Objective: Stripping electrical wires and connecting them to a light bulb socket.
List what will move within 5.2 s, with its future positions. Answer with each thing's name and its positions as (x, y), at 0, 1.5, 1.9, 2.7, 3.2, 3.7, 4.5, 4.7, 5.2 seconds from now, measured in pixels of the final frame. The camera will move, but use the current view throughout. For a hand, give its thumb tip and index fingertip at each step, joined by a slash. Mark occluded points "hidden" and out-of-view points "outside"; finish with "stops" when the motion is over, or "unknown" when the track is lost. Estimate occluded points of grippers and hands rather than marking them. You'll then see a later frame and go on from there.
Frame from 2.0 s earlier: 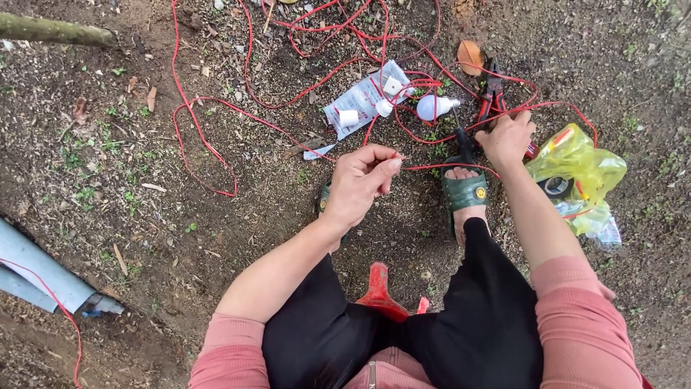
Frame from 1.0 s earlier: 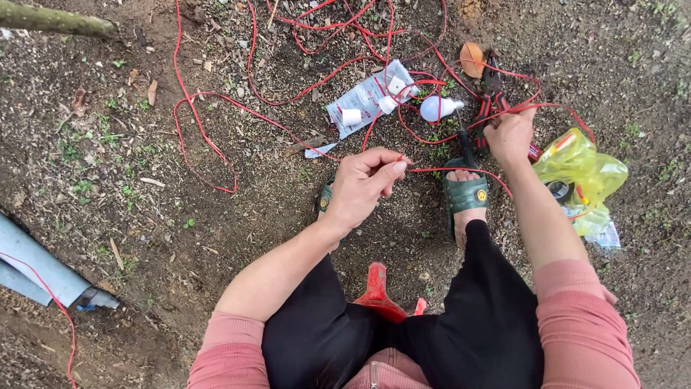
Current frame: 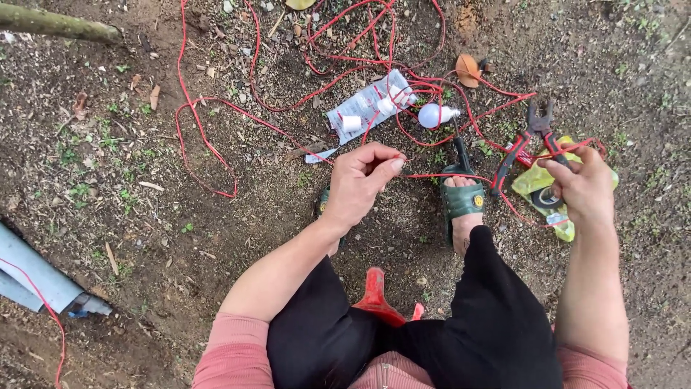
red and black pliers: (536, 135) (433, 150) (430, 159) (452, 185) (444, 185) (452, 191) (450, 196) (450, 197) (565, 177)
long red electrical wire: (368, 130) (376, 138) (355, 136) (354, 135) (344, 136) (326, 137) (325, 137) (325, 136) (325, 131)
left hand: (400, 164)/(403, 160) (433, 177)/(438, 173) (400, 171)/(406, 170) (388, 161)/(397, 169) (389, 169)/(396, 171) (392, 176)/(392, 182) (388, 183)/(391, 190) (388, 184)/(389, 193) (346, 168)/(350, 167)
right hand: (545, 163)/(560, 152) (393, 218)/(397, 171) (426, 219)/(425, 199) (438, 221)/(445, 210) (462, 202)/(449, 190) (469, 201)/(473, 191) (472, 205)/(474, 198) (475, 205)/(476, 199) (555, 188)/(564, 193)

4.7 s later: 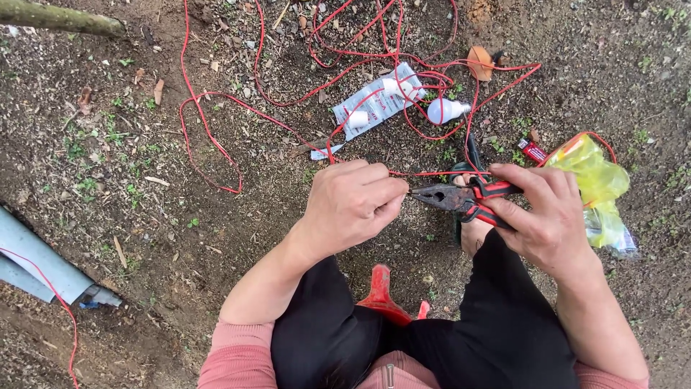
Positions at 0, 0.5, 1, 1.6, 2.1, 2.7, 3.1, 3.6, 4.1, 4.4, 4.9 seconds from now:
red and black pliers: (462, 199) (587, 179) (476, 183) (456, 184) (449, 191) (451, 211) (451, 218) (450, 219) (452, 217) (488, 198) (563, 88)
long red electrical wire: (334, 136) (333, 131) (363, 128) (371, 138) (372, 137) (381, 140) (383, 143) (385, 141) (385, 141) (383, 138) (382, 132)
left hand: (399, 187)/(399, 196) (354, 170)/(359, 168) (388, 177)/(385, 176) (419, 170)/(427, 176) (417, 182)/(428, 187) (409, 207)/(426, 202) (409, 217)/(427, 209) (409, 217)/(428, 211) (411, 213)/(428, 209) (408, 186)/(421, 184) (405, 175)/(406, 173)
right hand: (488, 207)/(489, 201) (574, 190)/(583, 195) (488, 199)/(487, 190) (447, 227)/(446, 182) (448, 209)/(448, 193) (448, 219)/(452, 211) (454, 222)/(454, 215) (452, 223)/(458, 216) (457, 223)/(459, 215) (465, 219)/(470, 210) (525, 123)/(536, 116)

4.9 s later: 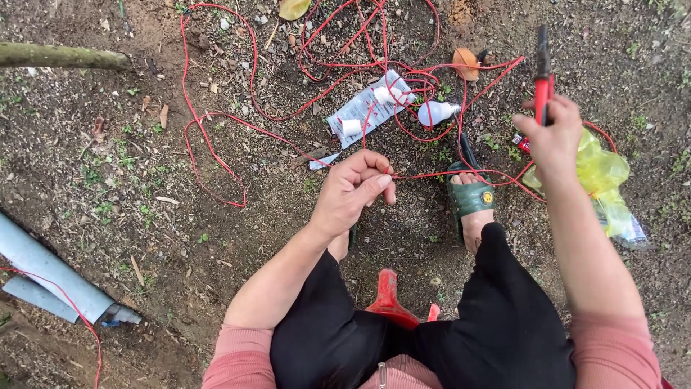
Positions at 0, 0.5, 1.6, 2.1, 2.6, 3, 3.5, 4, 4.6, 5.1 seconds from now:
long red electrical wire: (364, 138) (368, 146) (342, 155) (362, 155) (350, 157) (360, 154) (365, 155) (360, 156) (351, 157) (363, 154)
left hand: (389, 178)/(390, 176) (400, 189)/(400, 196) (410, 199)/(414, 200) (412, 211)/(418, 222) (411, 194)/(415, 196) (414, 201)/(421, 211) (419, 213)/(424, 223) (418, 214)/(420, 225) (415, 206)/(419, 211) (417, 203)/(422, 211)
right hand: (513, 120)/(523, 112) (495, 119)/(501, 129) (433, 201)/(448, 138) (433, 210)/(425, 228) (444, 192)/(468, 136) (429, 199)/(433, 196) (435, 209)/(440, 200) (435, 216)/(433, 212) (433, 213)/(431, 208) (439, 209)/(466, 173)

